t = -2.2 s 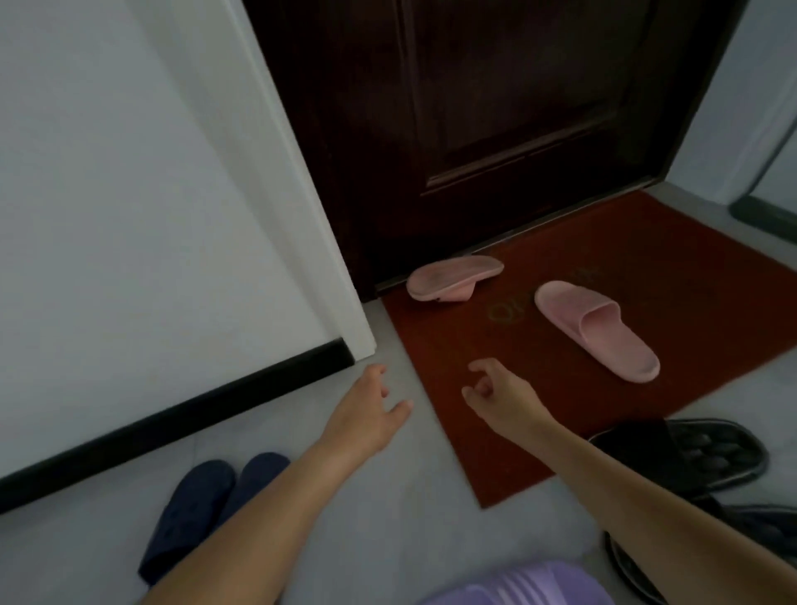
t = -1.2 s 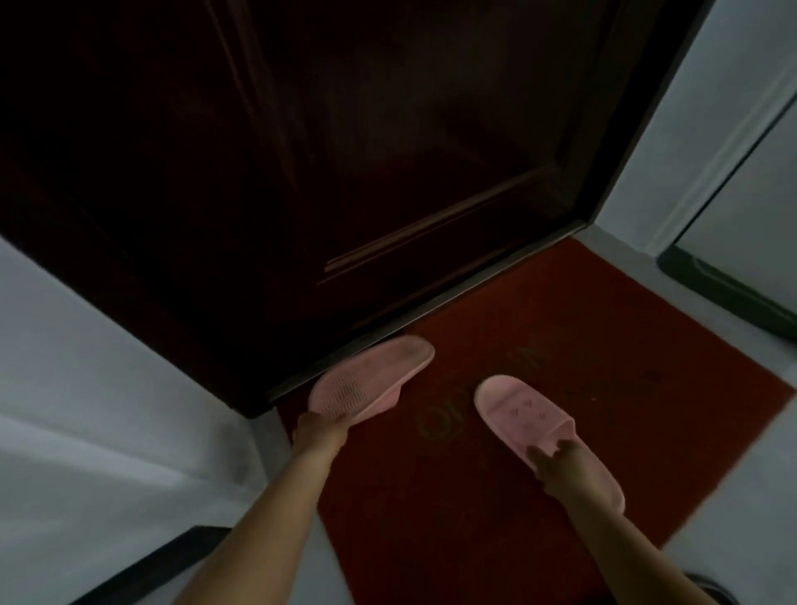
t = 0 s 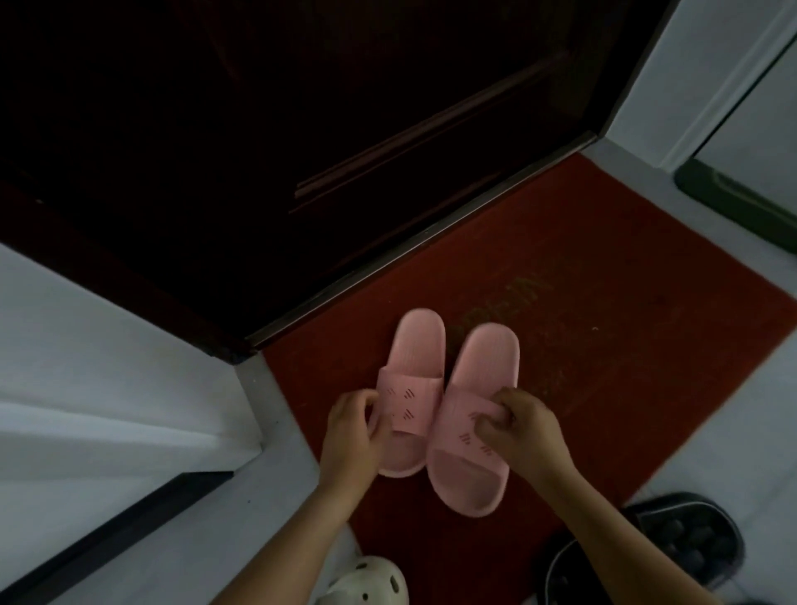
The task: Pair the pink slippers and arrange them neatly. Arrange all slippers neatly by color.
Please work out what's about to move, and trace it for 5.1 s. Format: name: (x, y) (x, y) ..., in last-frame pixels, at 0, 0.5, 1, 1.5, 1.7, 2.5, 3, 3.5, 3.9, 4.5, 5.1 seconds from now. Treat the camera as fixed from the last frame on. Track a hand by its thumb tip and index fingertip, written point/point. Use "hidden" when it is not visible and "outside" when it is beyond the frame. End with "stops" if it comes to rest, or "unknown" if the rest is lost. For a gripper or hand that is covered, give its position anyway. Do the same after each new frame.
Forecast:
pink slipper: (411, 392) (404, 394) (434, 414) (436, 423) (460, 426) outside outside hidden hidden hidden hidden
pink slipper: (474, 418) (334, 379) (372, 420) (375, 432) (394, 425) outside outside hidden hidden hidden hidden
left hand: (390, 407)/(382, 392) (296, 410)/(291, 377) (343, 458)/(333, 417) (366, 468)/(377, 401) (382, 462)/(378, 384) (733, 502)/(742, 409) (725, 538)/(727, 445) outside unknown
right hand: (478, 421)/(485, 417) (390, 355)/(396, 336) (395, 420)/(387, 391) (379, 431)/(387, 415) (399, 419)/(412, 407) outside outside outside/(471, 554) unknown

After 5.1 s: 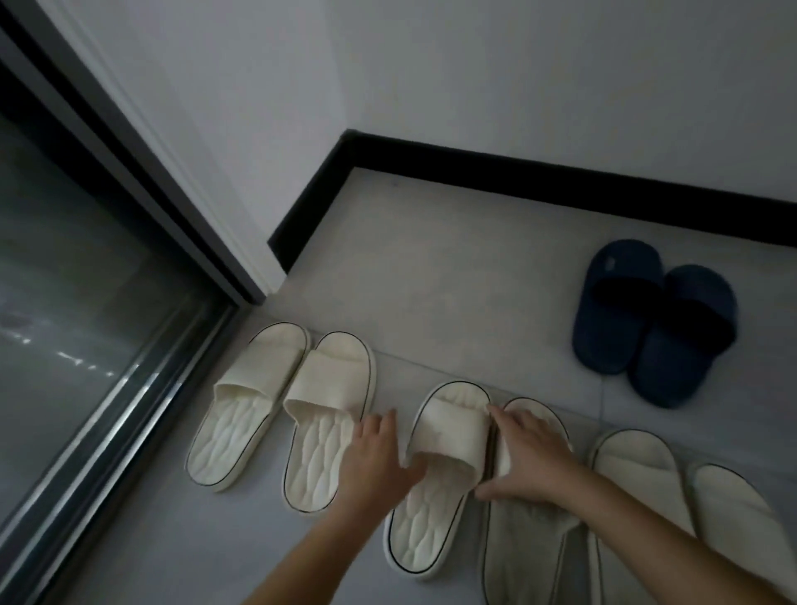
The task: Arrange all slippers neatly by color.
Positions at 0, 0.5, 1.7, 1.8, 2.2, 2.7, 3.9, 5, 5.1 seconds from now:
white quilted slipper: (437, 476) (399, 468) (395, 467) (401, 466) (393, 464) (388, 448) stops
white quilted slipper: (528, 505) (469, 492) (464, 488) (461, 493) (461, 493) (476, 488) stops
white quilted slipper: (639, 518) (639, 518) (639, 518) (639, 518) (639, 518) (639, 518) (643, 565) (762, 597) outside
white quilted slipper: (745, 530) (745, 530) (745, 530) (745, 530) (745, 530) (745, 530) (674, 584) (683, 581) (696, 562)
left hand: (429, 455)/(396, 405) (384, 445)/(385, 396) (371, 449)/(345, 409) (418, 463)/(403, 406) (401, 430)/(417, 388) (563, 527)/(580, 429) (572, 522)/(602, 465) (672, 572)/(641, 459) (703, 568)/(675, 458)
right hand: (474, 492)/(490, 400) (442, 471)/(466, 395) (407, 464)/(438, 389) (449, 486)/(480, 403) (485, 494)/(484, 413) (585, 481)/(601, 420) (645, 545)/(650, 471) (658, 552)/(664, 462) (708, 542)/(719, 464)

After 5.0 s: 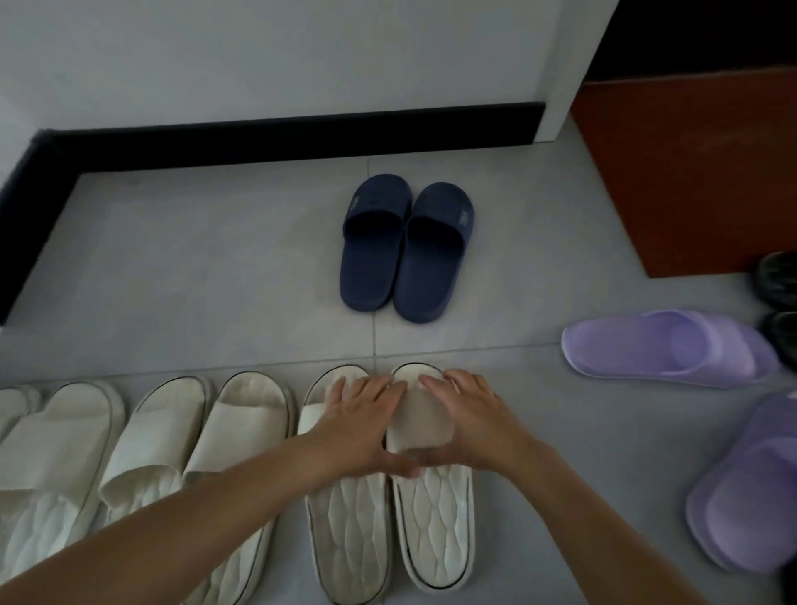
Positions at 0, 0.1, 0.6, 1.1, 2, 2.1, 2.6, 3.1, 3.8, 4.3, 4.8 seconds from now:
white quilted slipper: (345, 486) (338, 413) stops
white quilted slipper: (431, 475) (440, 453) stops
purple slipper: (669, 348) (669, 348) (669, 348) (678, 361) (557, 443) (536, 450) (525, 446) (525, 469) (522, 438) stops
purple slipper: (750, 493) (750, 493) (750, 493) outside (770, 433) (727, 440) (666, 432) (640, 455) (608, 459) stops
dark blue slipper: (374, 242) (374, 242) (374, 242) (374, 242) (374, 242) (374, 242) (374, 242) (374, 242) (374, 242) (377, 245) (478, 236)
dark blue slipper: (433, 252) (433, 252) (433, 252) (433, 252) (433, 252) (433, 252) (433, 252) (433, 252) (433, 252) (430, 257) (588, 266)
left hand: (421, 472)/(404, 378) (445, 456)/(426, 365) (590, 409)/(566, 351) (748, 389)/(718, 375) (615, 454)/(593, 426) (595, 464)/(564, 426) (579, 435)/(529, 351) (573, 473)/(525, 388) (466, 349)/(439, 275) (377, 225)/(374, 181) (429, 213)/(439, 177)
right hand: (413, 459)/(421, 373) (447, 430)/(465, 355) (702, 422)/(673, 373) (765, 446)/(793, 407) (634, 420)/(613, 358) (611, 429)/(589, 363) (600, 436)/(579, 362) (594, 449)/(568, 377) (564, 380)/(537, 307) (451, 238)/(463, 199) (640, 221)/(617, 213)

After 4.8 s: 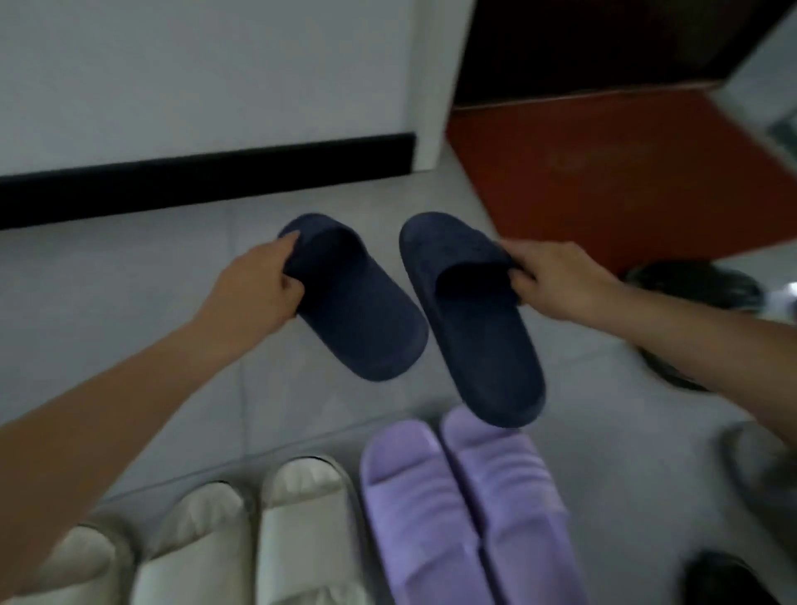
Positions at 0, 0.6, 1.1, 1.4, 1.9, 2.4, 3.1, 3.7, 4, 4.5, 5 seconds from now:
dark blue slipper: (352, 297) (621, 484) (611, 489) (619, 510) (614, 506) (631, 504) stops
dark blue slipper: (472, 317) (686, 451) (663, 444) (689, 464) (688, 480) (773, 516) stops
black slipper with white trim: (725, 581) (725, 581) (725, 581) (725, 581) (725, 581) (725, 581) outside (678, 454) (564, 438) (631, 398) outside
left hand: (287, 281)/(296, 235) (569, 450)/(587, 388) (564, 483)/(574, 406) (573, 505)/(574, 424) (571, 512)/(565, 427) (666, 487)/(640, 409) outside (786, 472)/(783, 358) (632, 442)/(648, 313) (710, 370)/(725, 244) outside
right hand: (513, 268)/(491, 259) (722, 413)/(691, 376) (687, 415)/(667, 371) (706, 426)/(673, 382) (702, 445)/(677, 396) (711, 483)/(690, 416) outside outside (767, 461)/(703, 318) outside/(763, 262) outside

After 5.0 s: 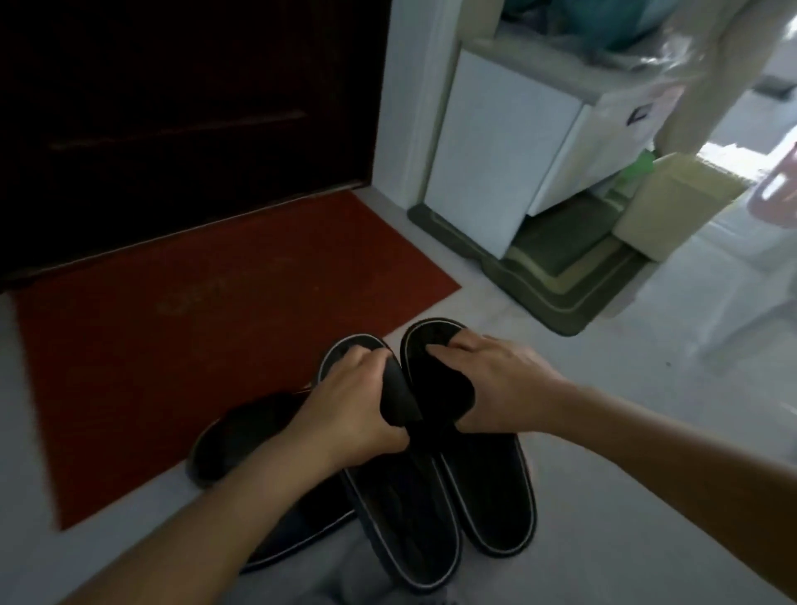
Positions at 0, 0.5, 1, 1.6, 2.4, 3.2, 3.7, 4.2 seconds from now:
black slipper with white trim: (390, 462) (533, 382) (518, 381) stops
black slipper with white trim: (470, 437) (570, 361) (554, 350) stops
black slipper with white trim: (255, 430) (255, 430) (255, 430) (255, 430) (286, 420) (591, 286) (599, 304) hidden
black slipper with white trim: (305, 518) (305, 518) (305, 518) (305, 518) (302, 494) (584, 329) (584, 336) hidden
left hand: (409, 429)/(400, 365) (543, 367)/(513, 328) (491, 378)/(461, 346) (362, 564)/(330, 497) (287, 459)/(234, 435) (576, 300)/(545, 268) (520, 327)/(488, 300) (413, 428)/(373, 381)
right hand: (448, 422)/(424, 340) (562, 352)/(530, 319) (508, 370)/(482, 335) (433, 504)/(379, 470) (297, 436)/(295, 441) (585, 294)/(579, 287) (598, 313)/(598, 315) (477, 339)/(467, 334)

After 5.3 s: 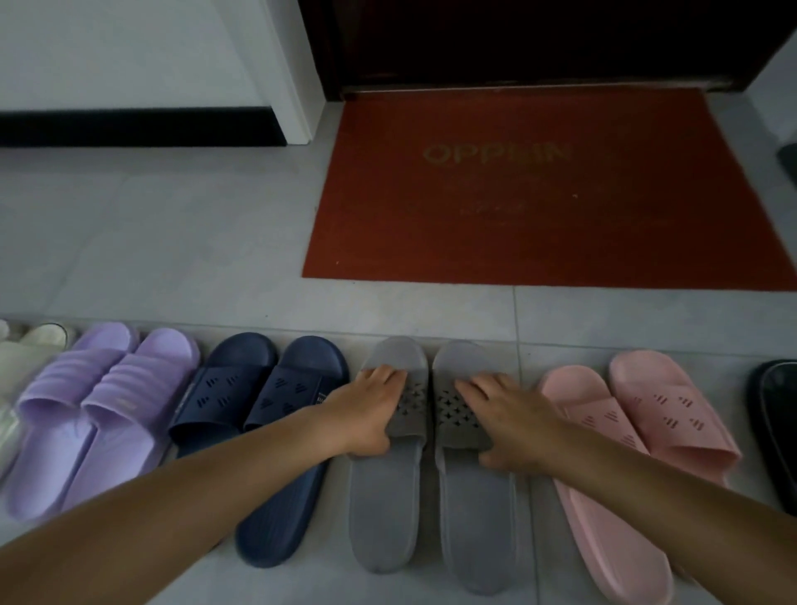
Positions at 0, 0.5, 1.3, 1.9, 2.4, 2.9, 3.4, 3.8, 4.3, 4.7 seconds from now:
pink slipper: (604, 480) (604, 480) (593, 465) (586, 462) (645, 442) stops
pink slipper: (679, 449) (679, 449) (678, 465) (674, 474) (710, 456) stops
black slipper with white trim: (777, 430) (777, 430) (777, 430) (777, 430) (777, 430) outside (795, 492) (791, 483) outside outside
gray perforated slipper: (389, 452) (390, 454) (398, 404) (398, 404) (398, 404) (398, 404) (398, 404) (398, 404) hidden hidden
gray perforated slipper: (476, 462) (473, 467) (504, 435) (504, 435) (504, 435) (504, 435) (504, 435) (504, 435) hidden hidden
left hand: (386, 434)/(405, 370) (417, 445)/(419, 370) (603, 453)/(596, 391) (591, 447)/(594, 386) (678, 463)/(659, 384) outside (765, 466)/(779, 394) (752, 459)/(766, 382) outside outside
right hand: (475, 450)/(455, 377) (462, 459)/(455, 380) (680, 429)/(637, 384) (663, 447)/(634, 384) (732, 407)/(720, 351) outside outside outside outside outside

